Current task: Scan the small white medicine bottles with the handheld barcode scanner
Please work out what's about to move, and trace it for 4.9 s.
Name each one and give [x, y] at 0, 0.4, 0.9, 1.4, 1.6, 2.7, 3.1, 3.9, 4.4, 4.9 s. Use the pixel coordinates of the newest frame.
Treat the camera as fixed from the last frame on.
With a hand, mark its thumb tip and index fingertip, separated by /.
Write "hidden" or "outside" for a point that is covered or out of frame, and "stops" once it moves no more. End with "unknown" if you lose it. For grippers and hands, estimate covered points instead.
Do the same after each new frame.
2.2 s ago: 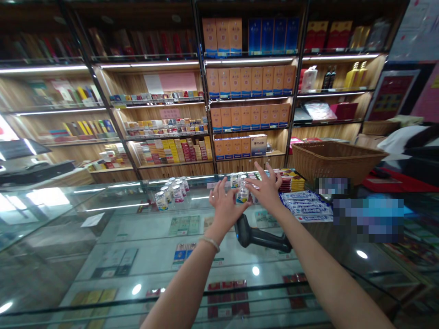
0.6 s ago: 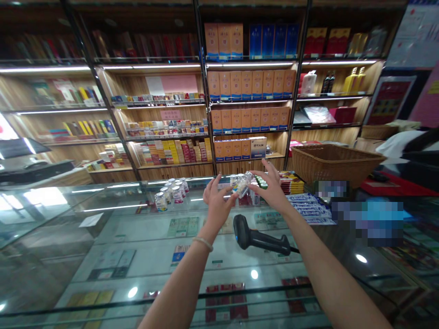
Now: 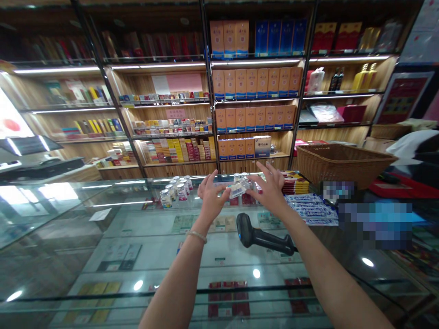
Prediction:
small white medicine bottle: [239, 188] [238, 188] [235, 194] [232, 196] [231, 195] [225, 195] stops
black handheld barcode scanner: [261, 238] [261, 238] [261, 238] [261, 238] [261, 238] [264, 210] [254, 223] [255, 222] [256, 216] [253, 221]
left hand: [228, 187]/[229, 189] [229, 186]/[226, 179] [230, 200]/[227, 189] [227, 203]/[224, 193] [226, 203]/[223, 192] [220, 201]/[217, 191] stops
right hand: [249, 188]/[248, 179] [249, 189]/[249, 183] [246, 194]/[246, 187] [244, 196]/[242, 188] [246, 213]/[245, 189] [263, 223]/[260, 209] [255, 239]/[246, 219] [257, 238]/[249, 217] [259, 227]/[258, 214] [255, 229]/[257, 217]

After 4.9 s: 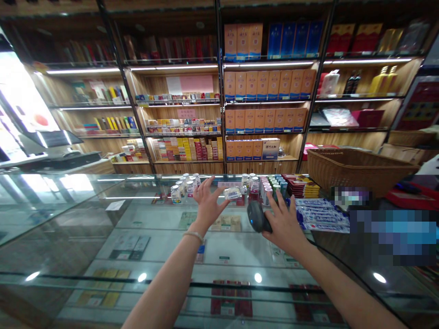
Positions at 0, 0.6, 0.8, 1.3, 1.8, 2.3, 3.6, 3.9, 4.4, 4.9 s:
small white medicine bottle: [233, 193] [234, 193] [234, 193] [236, 193] [240, 192] [240, 193] [233, 187] [212, 194] [183, 204] [168, 213]
black handheld barcode scanner: [262, 219] [261, 228] [261, 228] [263, 238] stops
left hand: [228, 199]/[226, 189] [228, 199]/[226, 189] [229, 199]/[226, 189] [230, 199]/[227, 189] [236, 202]/[230, 185] [237, 201]/[232, 194] [238, 200]/[226, 194] [219, 205]/[206, 202] [191, 217]/[178, 216] [177, 227]/[164, 225]
right hand: [262, 228]/[265, 217] [261, 238]/[262, 226] [258, 241]/[258, 213] [245, 187]/[246, 191] [249, 186]/[249, 187] [250, 188]/[248, 183] [238, 186]/[237, 177] [218, 192]/[215, 183] [188, 205]/[186, 195] [172, 214]/[170, 205]

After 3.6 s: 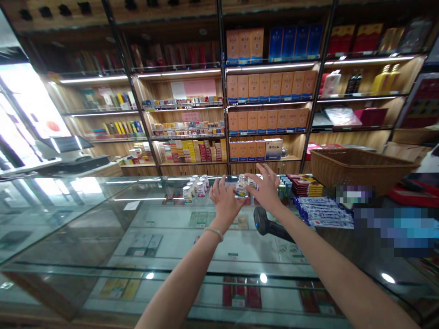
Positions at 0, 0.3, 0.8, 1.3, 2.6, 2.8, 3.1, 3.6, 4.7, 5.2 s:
small white medicine bottle: [242, 186] [223, 193] [196, 202] [183, 211] [181, 215] [181, 213] [183, 211] [184, 205] [185, 203] [183, 200]
left hand: [247, 198]/[235, 193] [229, 203]/[218, 201] [204, 214]/[192, 213] [191, 224]/[180, 222] [182, 227]/[176, 221] [179, 223]/[177, 219] [178, 220]/[177, 217] [180, 212]/[180, 210] [182, 212]/[180, 209] [182, 216]/[171, 195]
right hand: [247, 185]/[245, 177] [229, 191]/[226, 183] [202, 203]/[199, 194] [187, 212]/[185, 204] [186, 219]/[190, 204] [185, 222]/[190, 218] [188, 218]/[190, 216] [190, 210]/[190, 209] [192, 209]/[193, 205] [192, 210]/[193, 191]

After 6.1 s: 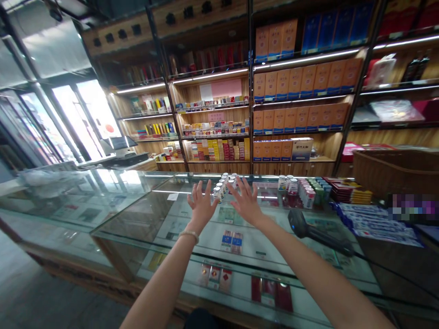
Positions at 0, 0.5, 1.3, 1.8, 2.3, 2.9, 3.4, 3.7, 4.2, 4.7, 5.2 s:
left hand: [216, 198]/[209, 182] [240, 195]/[234, 178] [274, 192]/[269, 176] [283, 189]/[277, 175] [282, 185]/[277, 172] [279, 179]/[274, 169] [279, 182]/[274, 173] [280, 183]/[276, 177] [278, 183]/[276, 182] [275, 191]/[275, 190] [278, 190]/[276, 189]
right hand: [231, 202]/[227, 183] [253, 200]/[251, 180] [294, 197]/[294, 179] [300, 194]/[301, 178] [299, 189]/[300, 174] [291, 179]/[290, 168] [285, 179]/[284, 170] [283, 179]/[282, 171] [282, 180]/[280, 175] [284, 190]/[280, 182] [287, 193]/[284, 179]

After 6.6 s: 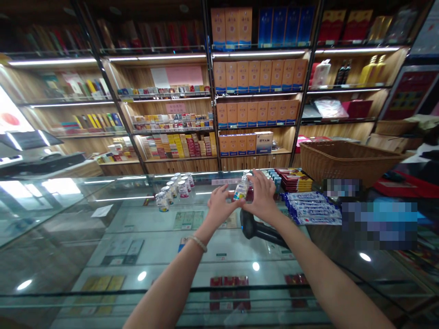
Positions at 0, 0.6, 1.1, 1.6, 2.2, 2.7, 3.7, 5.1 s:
black handheld barcode scanner: [264, 231] [264, 231] [264, 231] [264, 231] [264, 231] [255, 226] [257, 214] [248, 210]
small white medicine bottle: [241, 191] [238, 192] [236, 195] [236, 192] [235, 195] [234, 193] [231, 193] [224, 189]
left hand: [241, 201]/[236, 197] [228, 191]/[231, 194] [226, 191]/[228, 196] [229, 193]/[221, 178] [231, 201]/[226, 191] [229, 200]/[226, 189] [227, 199]/[224, 190] [220, 195]/[217, 185]
right hand: [241, 199]/[247, 178] [246, 195]/[246, 181] [247, 195]/[243, 184] [249, 192]/[248, 184] [248, 194]/[245, 185] [245, 232]/[253, 194] [256, 226]/[256, 216] [248, 226]/[243, 209]

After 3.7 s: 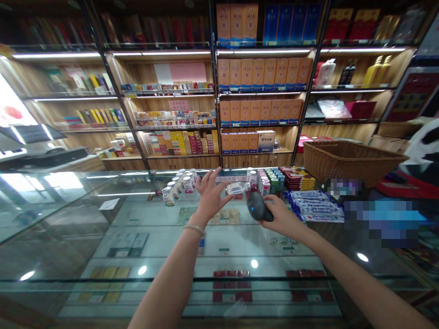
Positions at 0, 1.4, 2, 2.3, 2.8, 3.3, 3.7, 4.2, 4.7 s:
black handheld barcode scanner: [261, 209] [253, 205] [255, 205] [253, 212] [252, 220] [261, 226] stops
small white medicine bottle: [236, 188] [229, 184] [230, 184] [230, 183] [231, 184] [236, 185] [249, 193] [250, 192] [242, 186]
left hand: [232, 195]/[229, 185] [225, 191]/[222, 181] [226, 191]/[222, 181] [226, 190]/[223, 180] [227, 191]/[223, 181] [231, 192]/[228, 183] [245, 199]/[240, 190] [244, 197]/[241, 191] [239, 192]/[237, 190]
right hand: [260, 221]/[260, 211] [253, 220]/[248, 204] [256, 216]/[255, 206] [253, 221]/[255, 210] [252, 231]/[251, 214] [258, 203]/[256, 187] [263, 196]/[259, 185] [261, 190]/[257, 181] [249, 177]/[245, 173]

